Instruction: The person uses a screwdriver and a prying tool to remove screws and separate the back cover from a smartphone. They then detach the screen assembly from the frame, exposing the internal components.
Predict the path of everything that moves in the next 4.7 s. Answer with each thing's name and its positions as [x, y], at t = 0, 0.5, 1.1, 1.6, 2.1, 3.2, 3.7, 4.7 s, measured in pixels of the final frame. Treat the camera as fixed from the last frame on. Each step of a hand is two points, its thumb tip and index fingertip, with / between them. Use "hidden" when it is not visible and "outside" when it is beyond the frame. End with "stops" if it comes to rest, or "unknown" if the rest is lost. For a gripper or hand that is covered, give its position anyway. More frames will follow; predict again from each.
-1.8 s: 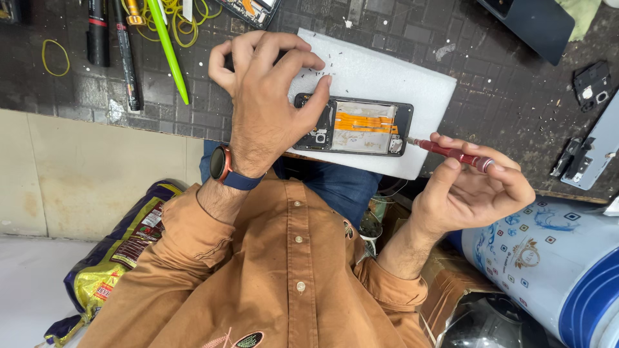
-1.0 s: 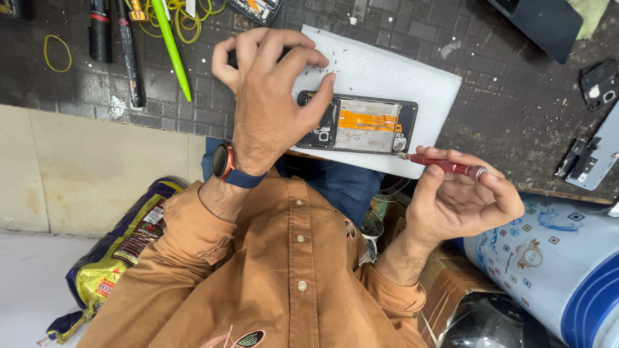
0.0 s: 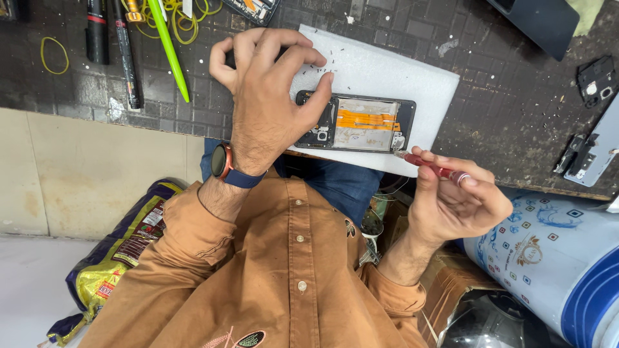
right hand: [426, 166]/[471, 180] [412, 170]/[453, 184] [420, 166]/[462, 177] [417, 166]/[458, 182] [427, 163]/[468, 177] [428, 168]/[466, 184] [426, 173]/[467, 184] [425, 173]/[460, 185]

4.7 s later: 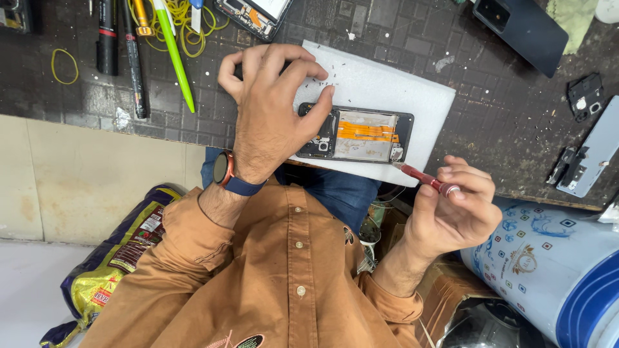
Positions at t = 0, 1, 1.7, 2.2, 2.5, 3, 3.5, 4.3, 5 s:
red precision screwdriver: [426, 179] [428, 179] [425, 177] [429, 179] [428, 175] [455, 195] [456, 183] [440, 176] [435, 178]
left hand: [329, 91]/[319, 80] [329, 91]/[320, 80] [330, 91]/[320, 80] [331, 90]/[321, 80] [329, 89]/[320, 81] [395, 183]/[392, 161] [352, 113]/[349, 111] [329, 85]/[327, 76] [327, 85]/[324, 79]
right hand: [424, 181]/[458, 193] [429, 185]/[460, 192] [423, 179]/[460, 192] [426, 183]/[459, 194] [429, 179]/[463, 191] [463, 200]/[504, 216] [466, 187]/[497, 202] [439, 177]/[471, 191] [436, 180]/[468, 195]

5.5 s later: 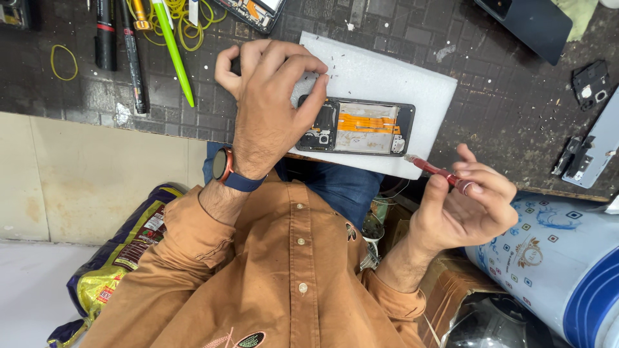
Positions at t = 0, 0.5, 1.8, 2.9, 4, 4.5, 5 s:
red precision screwdriver: [438, 172] [445, 170] [441, 174] [440, 173] [439, 174] [443, 170] [459, 179]
left hand: [323, 77]/[320, 73] [324, 78]/[321, 74] [324, 78]/[320, 75] [324, 79]/[319, 74] [324, 79]/[319, 75] [327, 77]/[322, 67] [391, 165]/[384, 133]
right hand: [441, 172]/[475, 188] [446, 169]/[485, 186] [442, 176]/[478, 194] [445, 175]/[481, 195] [437, 175]/[475, 193] [440, 168]/[483, 185] [464, 178]/[508, 197]

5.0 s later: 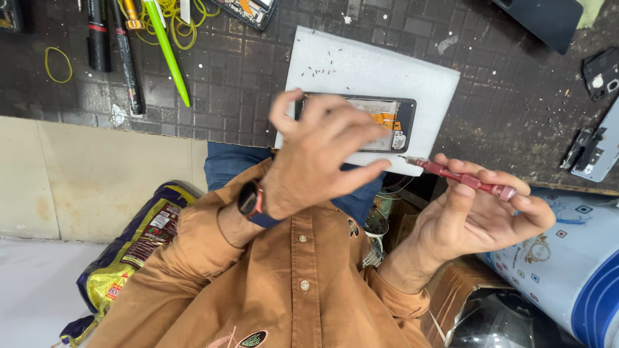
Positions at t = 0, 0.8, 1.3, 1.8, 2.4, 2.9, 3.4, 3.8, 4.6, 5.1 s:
red precision screwdriver: [459, 178] [465, 156] [460, 153] [459, 154] [440, 156] [440, 152] [437, 152] [440, 152] [445, 156] [437, 152]
left hand: [389, 165]/[380, 132] [332, 79]/[341, 64] [332, 80]/[331, 60] [331, 81]/[330, 64] [331, 82]/[331, 66] [330, 82]/[331, 68] [330, 81]/[330, 69] [335, 80]/[330, 70] [330, 84]/[329, 72] [330, 83]/[329, 71]
right hand: [464, 177]/[511, 197] [474, 158]/[513, 173] [469, 152]/[507, 167] [468, 152]/[503, 170] [433, 155]/[470, 174] [443, 152]/[474, 166] [436, 149]/[471, 165] [441, 152]/[472, 165] [448, 153]/[482, 168] [440, 154]/[476, 166]

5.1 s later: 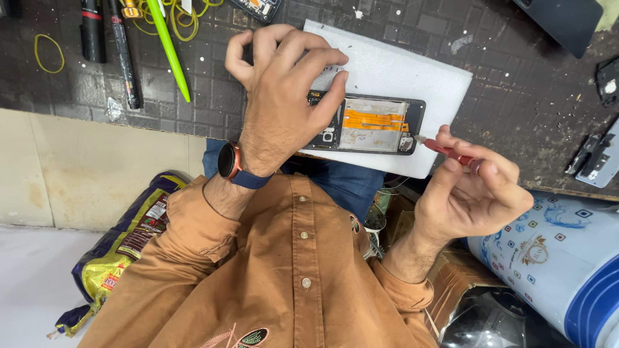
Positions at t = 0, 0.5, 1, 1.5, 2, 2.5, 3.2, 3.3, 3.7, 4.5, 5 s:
red precision screwdriver: [449, 152] [458, 152] [457, 154] [456, 156] [457, 152] [460, 155] [459, 155] [459, 156] [461, 153] [482, 165] [482, 161]
left hand: [340, 76]/[340, 63] [339, 76]/[339, 64] [339, 75]/[339, 64] [341, 76]/[339, 64] [341, 76]/[339, 63] [339, 76]/[338, 63] [342, 74]/[340, 63] [340, 76]/[339, 63] [340, 76]/[338, 63] [394, 151]/[384, 115] [376, 122]/[373, 116]
right hand: [452, 154]/[490, 168] [460, 154]/[501, 171] [456, 153]/[501, 175] [454, 152]/[500, 177] [459, 154]/[503, 171] [459, 158]/[502, 178] [458, 156]/[509, 177] [458, 154]/[508, 177] [460, 149]/[504, 173] [485, 162]/[546, 178] [486, 158]/[542, 176]

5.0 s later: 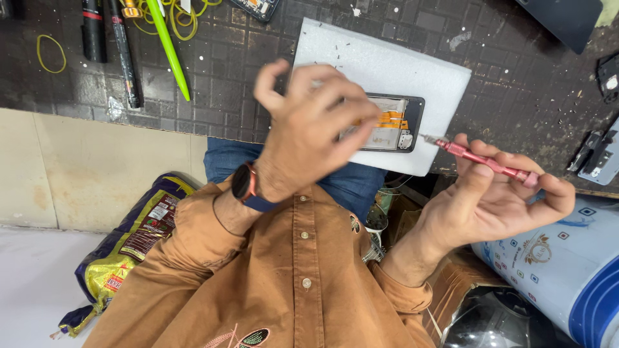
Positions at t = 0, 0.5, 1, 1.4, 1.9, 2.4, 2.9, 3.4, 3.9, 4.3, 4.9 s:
red precision screwdriver: [481, 159] [473, 131] [480, 137] [445, 156] [459, 158] [457, 155] [467, 156] [478, 157] [483, 155] [503, 143] [490, 116]
left hand: [374, 120]/[371, 115] [329, 70]/[329, 52] [337, 82]/[334, 62] [378, 145]/[372, 130] [328, 69]/[331, 60] [323, 67]/[328, 54] [320, 65]/[328, 54] [318, 65]/[325, 54] [317, 68]/[322, 62] [330, 143]/[307, 82] [326, 158]/[301, 93]
right hand: [484, 156]/[541, 174] [479, 129]/[524, 147] [483, 136]/[536, 153] [452, 157]/[512, 165] [467, 158]/[521, 163] [469, 154]/[519, 158] [476, 155]/[528, 160] [495, 157]/[540, 164] [497, 158]/[543, 159] [514, 155]/[543, 156] [486, 138]/[499, 141]

